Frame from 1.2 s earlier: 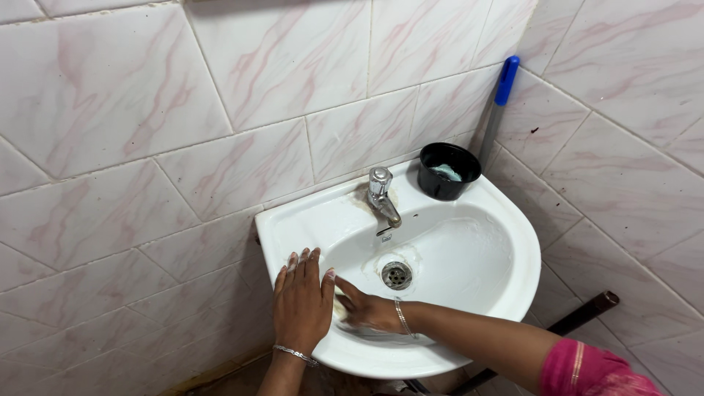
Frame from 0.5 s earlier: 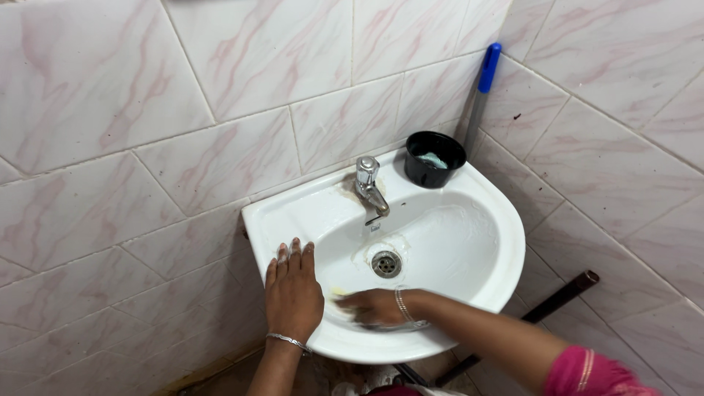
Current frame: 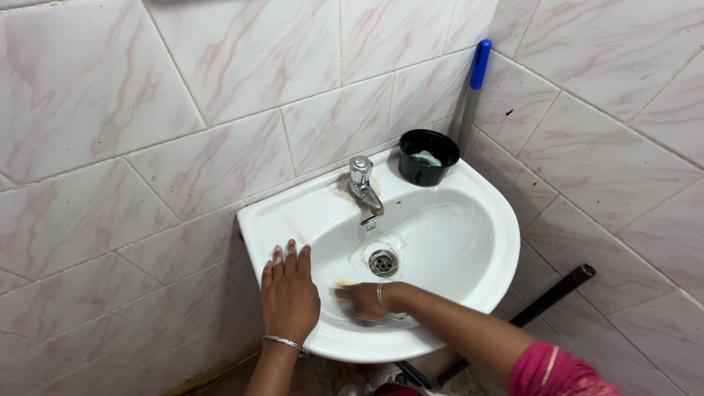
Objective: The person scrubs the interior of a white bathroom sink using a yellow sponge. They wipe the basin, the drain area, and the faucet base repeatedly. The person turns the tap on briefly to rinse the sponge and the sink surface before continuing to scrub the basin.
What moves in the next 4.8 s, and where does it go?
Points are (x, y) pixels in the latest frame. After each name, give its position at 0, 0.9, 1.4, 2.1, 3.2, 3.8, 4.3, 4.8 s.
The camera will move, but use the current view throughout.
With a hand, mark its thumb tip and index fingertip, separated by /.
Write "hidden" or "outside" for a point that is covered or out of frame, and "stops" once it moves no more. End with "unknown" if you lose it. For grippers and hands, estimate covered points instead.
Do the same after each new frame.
yellow sponge: (345, 285) (400, 269) (399, 273) (409, 247) (387, 295) (376, 307) (366, 318) (348, 313)
right hand: (356, 311)/(345, 292) (406, 300)/(382, 282) (412, 300)/(394, 285) (420, 283)/(397, 266) (413, 308)/(375, 304) (462, 265)/(444, 259) (379, 325)/(362, 312) (364, 325)/(347, 310)

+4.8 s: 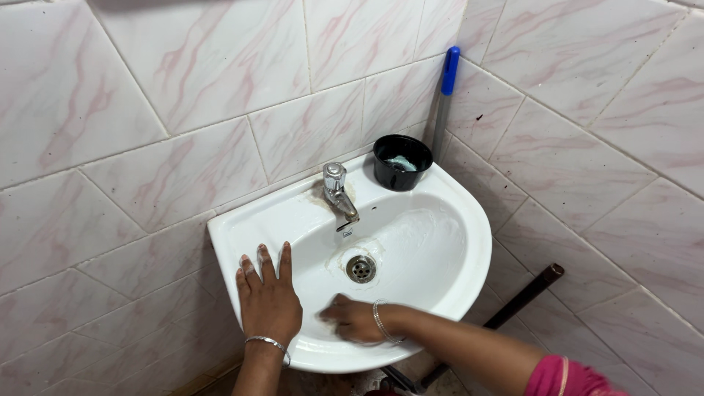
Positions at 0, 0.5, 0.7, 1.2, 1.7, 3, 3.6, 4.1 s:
yellow sponge: (329, 321) (430, 207) (413, 227) (381, 199) (357, 187) hidden (332, 172) hidden
left hand: (280, 293)/(282, 244) (279, 296)/(282, 245) (281, 295)/(282, 245) (280, 293)/(270, 249) (283, 294)/(272, 249) (289, 296)/(277, 243) (281, 283)/(284, 230) (297, 266)/(289, 220)
right hand: (344, 333)/(328, 318) (444, 235)/(425, 227) (428, 250)/(404, 242) (405, 218)/(379, 207) (363, 212)/(351, 198) (325, 191)/(322, 181) (320, 175)/(325, 167) (312, 176)/(318, 176)

